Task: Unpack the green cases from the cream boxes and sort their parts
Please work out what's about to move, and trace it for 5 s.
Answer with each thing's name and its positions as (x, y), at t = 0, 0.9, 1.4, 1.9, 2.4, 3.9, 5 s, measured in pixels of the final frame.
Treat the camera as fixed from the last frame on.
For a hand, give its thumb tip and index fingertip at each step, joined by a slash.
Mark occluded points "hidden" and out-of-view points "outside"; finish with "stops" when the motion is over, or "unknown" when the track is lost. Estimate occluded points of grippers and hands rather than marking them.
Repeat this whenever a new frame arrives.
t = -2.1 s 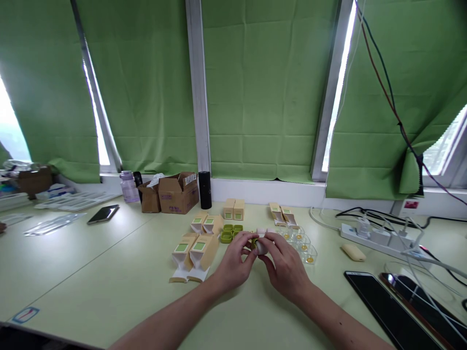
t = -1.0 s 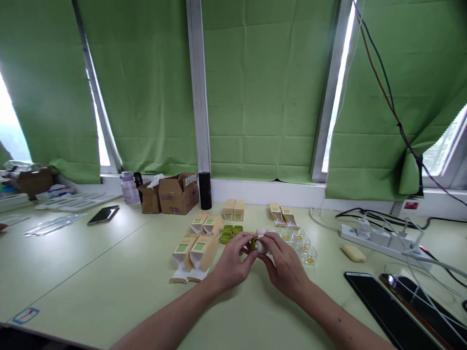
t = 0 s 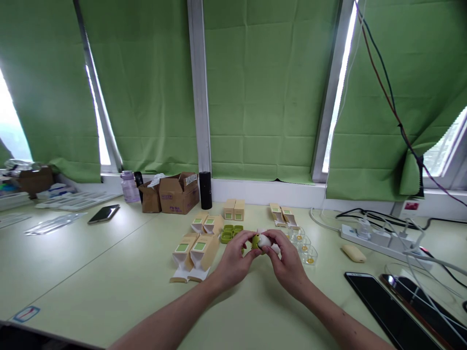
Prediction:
green case cap: (255, 241) (250, 233) (249, 232) (248, 231) (248, 232) (253, 235) (264, 245)
white inner piece: (264, 241) (277, 230) (275, 235) (264, 239) (262, 247) (263, 248) hidden
left hand: (261, 249)/(262, 238) (249, 237)/(248, 226) (248, 236)/(247, 225) (247, 235)/(245, 224) (247, 235)/(245, 225) (255, 244)/(249, 228) (258, 245)/(259, 238)
right hand: (265, 245)/(262, 237) (281, 229)/(277, 225) (272, 238)/(275, 222) (269, 244)/(263, 236) (269, 249)/(261, 249) (264, 251)/(261, 233) (265, 254)/(264, 237)

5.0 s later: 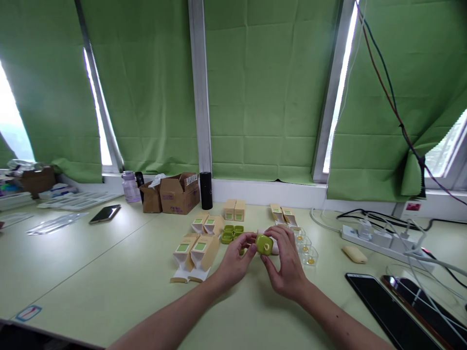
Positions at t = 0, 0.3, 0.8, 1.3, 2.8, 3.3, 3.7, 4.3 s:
small yellow ring: (266, 247) (256, 244) (255, 244) (253, 246) hidden hidden hidden hidden
left hand: (258, 245)/(259, 239) (256, 245)/(256, 238) (255, 248)/(256, 243) (253, 247)/(254, 249) (260, 254)/(259, 236) (257, 253)/(258, 237) (257, 256)/(263, 243) (256, 254)/(263, 241)
right hand: (265, 255)/(264, 237) (264, 254)/(264, 238) (264, 254)/(262, 238) (261, 257)/(259, 238) (267, 253)/(261, 237) (269, 251)/(260, 243) (270, 250)/(261, 251) (269, 249)/(262, 254)

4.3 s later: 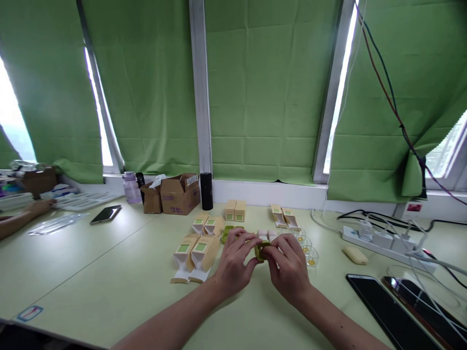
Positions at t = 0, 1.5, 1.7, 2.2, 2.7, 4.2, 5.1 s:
green case cap: (261, 251) (249, 236) (240, 228) (233, 224) (231, 224) (226, 248) (227, 248)
left hand: (257, 254)/(264, 242) (246, 242)/(248, 228) (239, 234)/(237, 220) (235, 228)/(230, 217) (235, 224)/(231, 221) (226, 249)/(222, 257) (227, 252)/(221, 254)
right hand: (269, 250)/(263, 255) (267, 250)/(261, 253) (265, 244)/(260, 249) (251, 245)/(249, 248) (254, 244)/(250, 247) (245, 278)/(237, 260) (241, 278)/(237, 259)

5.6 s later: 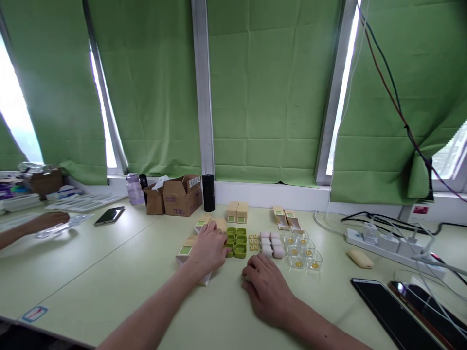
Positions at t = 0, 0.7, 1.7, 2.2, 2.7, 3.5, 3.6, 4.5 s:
cream box with green label: (242, 215) (242, 215) (244, 216) (244, 214) (259, 248) (262, 266) stops
left hand: (230, 248)/(226, 249) (227, 215)/(231, 212) (243, 221)/(243, 214) (248, 214)/(250, 207) (255, 250)/(258, 239) (246, 262)/(256, 245) (245, 265)/(256, 248) (262, 280)/(256, 256)
right hand: (248, 282)/(245, 282) (247, 305)/(245, 304) (246, 305)/(243, 300) (246, 303)/(244, 301) (287, 234)/(282, 235) (278, 261)/(266, 243) (279, 255)/(268, 242) (278, 252)/(271, 241)

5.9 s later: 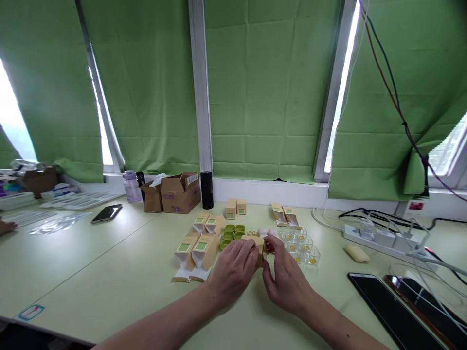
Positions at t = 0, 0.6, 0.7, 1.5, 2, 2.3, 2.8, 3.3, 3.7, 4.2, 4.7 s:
cream box with green label: (258, 250) (259, 251) (259, 249) (254, 249) (252, 248) (252, 249) (255, 248) (251, 246) (250, 246) (246, 242) (238, 236)
green case with ring and white insert: hidden hidden hidden (256, 247) (257, 247) (257, 249) (260, 250) (263, 244) (268, 266) (272, 258) (268, 257)
clear case base with yellow center: hidden hidden hidden hidden hidden hidden hidden hidden hidden (262, 242) (262, 275)
left hand: (257, 259)/(263, 251) (254, 263)/(259, 244) (254, 262)/(257, 241) (254, 260)/(255, 233) (252, 258)/(253, 231) (252, 259)/(255, 233) (253, 260)/(259, 237) (251, 254)/(255, 231) (248, 252)/(258, 232) (245, 246)/(254, 228) (238, 239)/(243, 219)
right hand: (267, 264)/(263, 239) (273, 255)/(268, 240) (273, 253)/(270, 236) (283, 248)/(266, 238) (273, 251)/(264, 241) (268, 249)/(262, 243) (267, 249)/(265, 254) (273, 241)/(273, 246) (266, 247)/(273, 255) (268, 242)/(270, 249) (273, 274)/(267, 278)

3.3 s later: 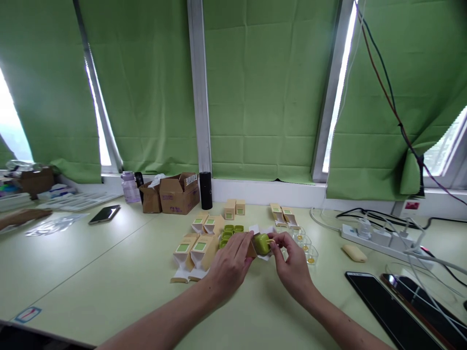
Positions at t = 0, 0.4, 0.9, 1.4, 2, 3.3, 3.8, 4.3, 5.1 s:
cream box with green label: (250, 246) (249, 246) (245, 242) (237, 236) (238, 227) (245, 241) (260, 234) (269, 224) (266, 228)
green case with ring and white insert: (262, 244) (267, 265) (270, 258) (267, 257) (263, 257) (261, 263) stops
clear case base with yellow center: hidden hidden (261, 242) (261, 274) stops
left hand: (250, 254)/(254, 231) (247, 252)/(257, 232) (244, 246)/(253, 228) (236, 240)/(242, 219) (236, 235)/(233, 214) (237, 234)/(246, 231) (249, 231)/(251, 222) (267, 240)/(264, 220) (259, 250)/(260, 225)
right hand: (272, 241)/(271, 246) (265, 247)/(271, 255) (267, 242)/(269, 249) (272, 273)/(266, 278) (264, 246)/(261, 249) (259, 249)/(256, 238) (267, 236)/(262, 232) (274, 229)/(270, 229) (269, 235)/(265, 231)

